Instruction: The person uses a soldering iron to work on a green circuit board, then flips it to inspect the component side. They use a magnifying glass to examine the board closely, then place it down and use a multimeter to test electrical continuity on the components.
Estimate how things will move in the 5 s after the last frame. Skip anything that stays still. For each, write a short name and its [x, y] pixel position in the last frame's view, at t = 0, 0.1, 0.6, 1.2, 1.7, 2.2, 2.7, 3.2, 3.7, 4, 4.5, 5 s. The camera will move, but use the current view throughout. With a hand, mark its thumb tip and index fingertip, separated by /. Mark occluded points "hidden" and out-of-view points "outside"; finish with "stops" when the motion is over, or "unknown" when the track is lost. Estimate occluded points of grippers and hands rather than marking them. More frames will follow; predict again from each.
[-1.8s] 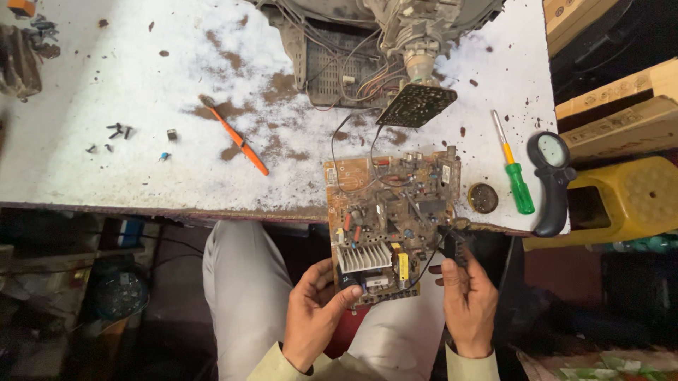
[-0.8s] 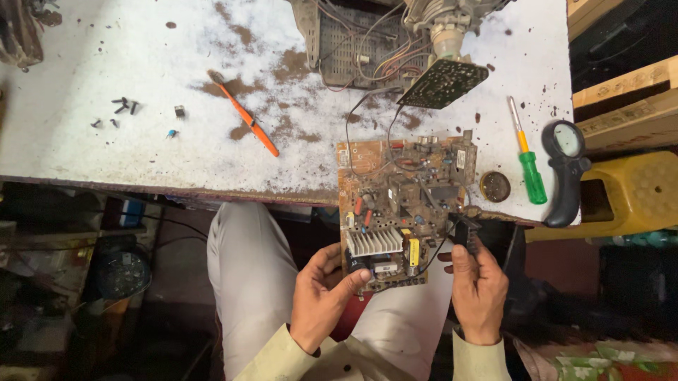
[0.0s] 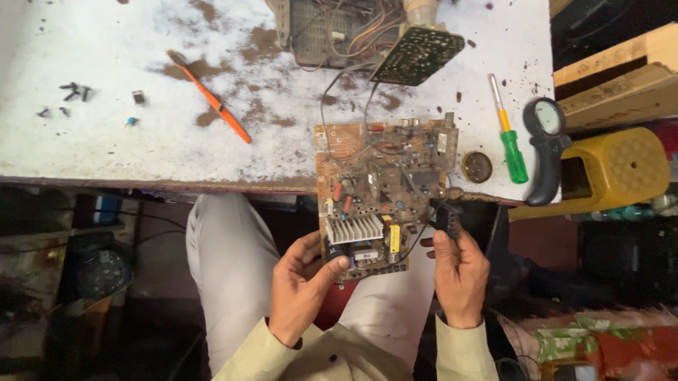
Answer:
large green and brown circuit board: [382, 195] [381, 194] [376, 195] [370, 196] [369, 194] [370, 194] [369, 194] [369, 196] [371, 198] [373, 197] [372, 197] [363, 191]
left hand: [343, 261]/[333, 232] [342, 261]/[332, 232] [334, 260]/[327, 232] [332, 260]/[324, 232] [332, 259]/[323, 232] [330, 258]/[322, 232] [329, 257]/[323, 231] [332, 261]/[321, 232] [336, 263]/[325, 233] [336, 263]/[324, 233] [336, 262]/[324, 231] [342, 265]/[299, 226]
right hand: [438, 232]/[440, 215] [438, 234]/[441, 215] [436, 236]/[440, 218] [432, 240]/[434, 220] [439, 245]/[458, 232] [402, 253]/[408, 233] [407, 253]/[411, 239] [406, 236]/[398, 236] [419, 251]/[408, 238] [429, 253]/[416, 244] [418, 246]/[413, 233] [399, 248]/[392, 232]

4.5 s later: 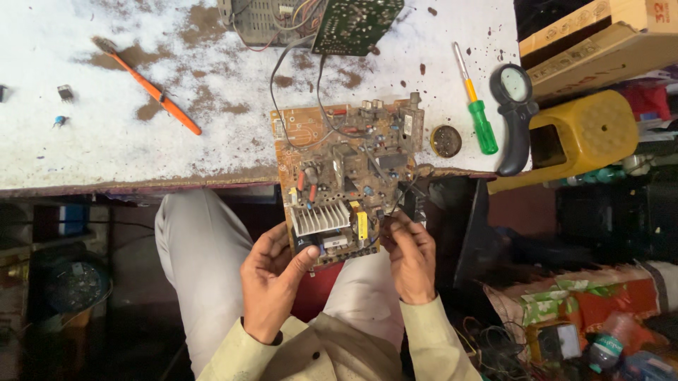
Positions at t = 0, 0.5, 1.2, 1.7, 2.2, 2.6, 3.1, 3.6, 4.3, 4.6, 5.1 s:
large green and brown circuit board: [345, 180] [336, 175] [347, 157] [363, 213] [319, 152] [344, 132] [325, 123] [334, 147] [312, 152] [312, 153] [320, 149]
yellow soldering iron: hidden hidden hidden outside outside outside outside outside [518, 210] [507, 205] [525, 196]
left hand: [311, 250]/[298, 220] [315, 254]/[265, 217] [384, 227]/[389, 194] [325, 245]/[323, 215] [262, 143]/[288, 123] [282, 122]/[301, 107] [234, 128]/[268, 106] [270, 134]/[292, 119] [269, 126]/[285, 97] stops
right hand: [397, 226]/[390, 213] [376, 229]/[368, 214] [362, 252]/[362, 224] [293, 337]/[349, 265] [252, 285]/[258, 233] [222, 248]/[219, 219] outside outside [531, 217]/[528, 202] [517, 208]/[510, 193] [541, 196]/[529, 181]

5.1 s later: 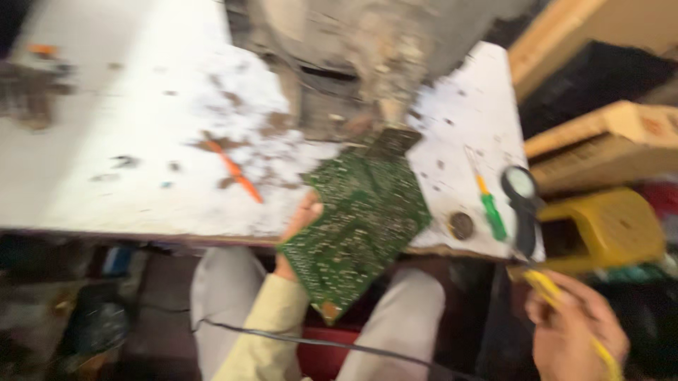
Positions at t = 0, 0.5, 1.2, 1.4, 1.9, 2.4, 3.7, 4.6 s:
yellow soldering iron: [542, 286] [411, 280] [390, 290] [388, 290] [386, 293] [381, 296] [368, 300] [367, 302]
left hand: [319, 201]/[330, 182] [325, 196]/[338, 186] [323, 203]/[330, 189] [323, 203]/[328, 195] [322, 207]/[328, 191] [316, 209]/[322, 187] [306, 207]/[318, 190] [298, 201]/[322, 189]
right hand: [558, 287]/[545, 272] [415, 292]/[416, 275] [390, 298]/[391, 282] [387, 302]/[390, 287] [384, 304]/[389, 287] [380, 307]/[384, 287] [365, 314]/[368, 293] [364, 315]/[365, 295]

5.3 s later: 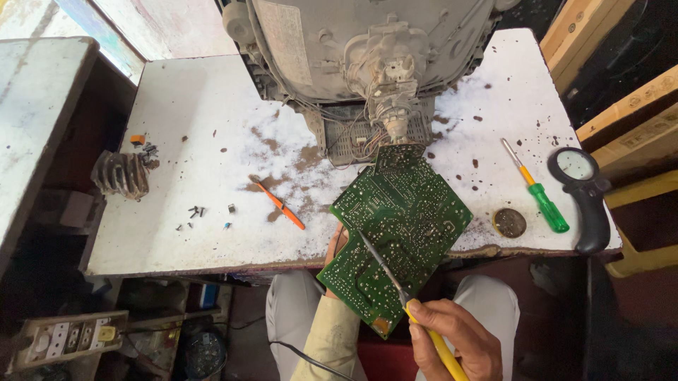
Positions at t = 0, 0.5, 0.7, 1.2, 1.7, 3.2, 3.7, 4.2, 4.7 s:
yellow soldering iron: [415, 312] [416, 314] [416, 314] [417, 315] [414, 313] [415, 316] [412, 313] [433, 319] [556, 306]
left hand: [346, 225]/[360, 206] [350, 224]/[366, 208] [349, 225]/[366, 209] [350, 225]/[369, 211] [348, 224]/[369, 212] [345, 224]/[371, 209] [346, 224]/[369, 206] [343, 224]/[367, 207] [326, 229]/[351, 198]
right hand: [416, 327]/[415, 306] [419, 329]/[416, 311] [417, 329]/[415, 312] [418, 332]/[414, 312] [415, 329]/[411, 311] [415, 333]/[412, 315] [413, 331]/[409, 311] [437, 337]/[437, 324] [575, 295]/[559, 276]

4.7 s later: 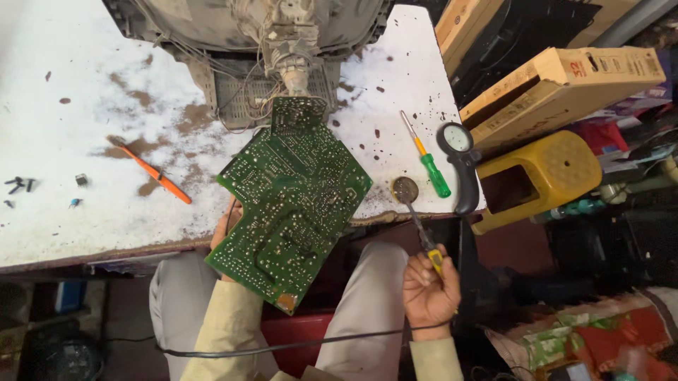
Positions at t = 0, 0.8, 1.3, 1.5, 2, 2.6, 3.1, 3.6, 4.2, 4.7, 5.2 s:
yellow soldering iron: [435, 259] [472, 245] [459, 241] [456, 240] [374, 281] [328, 272] [325, 273] [324, 272] [325, 272] [325, 274] [340, 266]
left hand: [217, 199]/[248, 165] [222, 202]/[249, 167] [223, 199]/[249, 162] [224, 199]/[248, 164] [234, 200]/[257, 171] stops
right hand: [450, 248]/[438, 233] [480, 248]/[476, 238] [463, 241]/[458, 230] [460, 240]/[456, 228] [385, 290]/[382, 274] [329, 286]/[326, 266] [327, 288]/[322, 268] [324, 288]/[321, 268] [326, 288]/[322, 270] [327, 288]/[322, 270] [351, 273]/[345, 258]

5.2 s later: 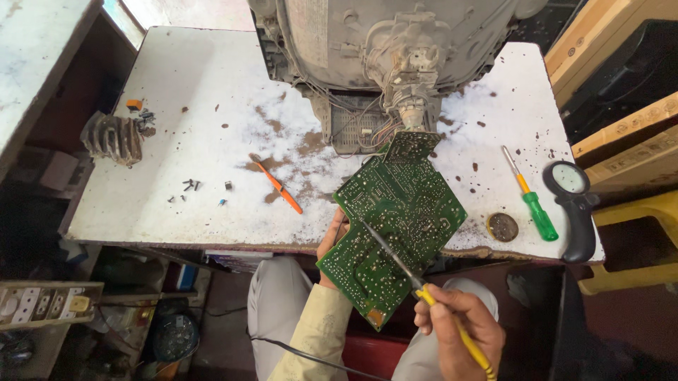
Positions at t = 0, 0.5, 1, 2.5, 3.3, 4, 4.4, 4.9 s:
large green and brown circuit board: [392, 234] [392, 234] [385, 236] [397, 223] [390, 223] [393, 228] [392, 238] [388, 248]
yellow soldering iron: [427, 296] [432, 293] [514, 313] [373, 312] [119, 191] [114, 200] stops
left hand: [334, 219]/[353, 195] [334, 219]/[352, 197] [325, 215]/[349, 189] [348, 219]/[370, 197] [363, 209]/[368, 198] [347, 220]/[366, 195] [333, 229]/[360, 209] [335, 266]/[346, 238]
right hand: [439, 306]/[433, 289] [447, 297]/[439, 285] [535, 313]/[521, 294] [390, 336]/[373, 325] [119, 208]/[103, 182] [307, 349]/[291, 338] [440, 304]/[422, 290] [425, 301]/[423, 277]

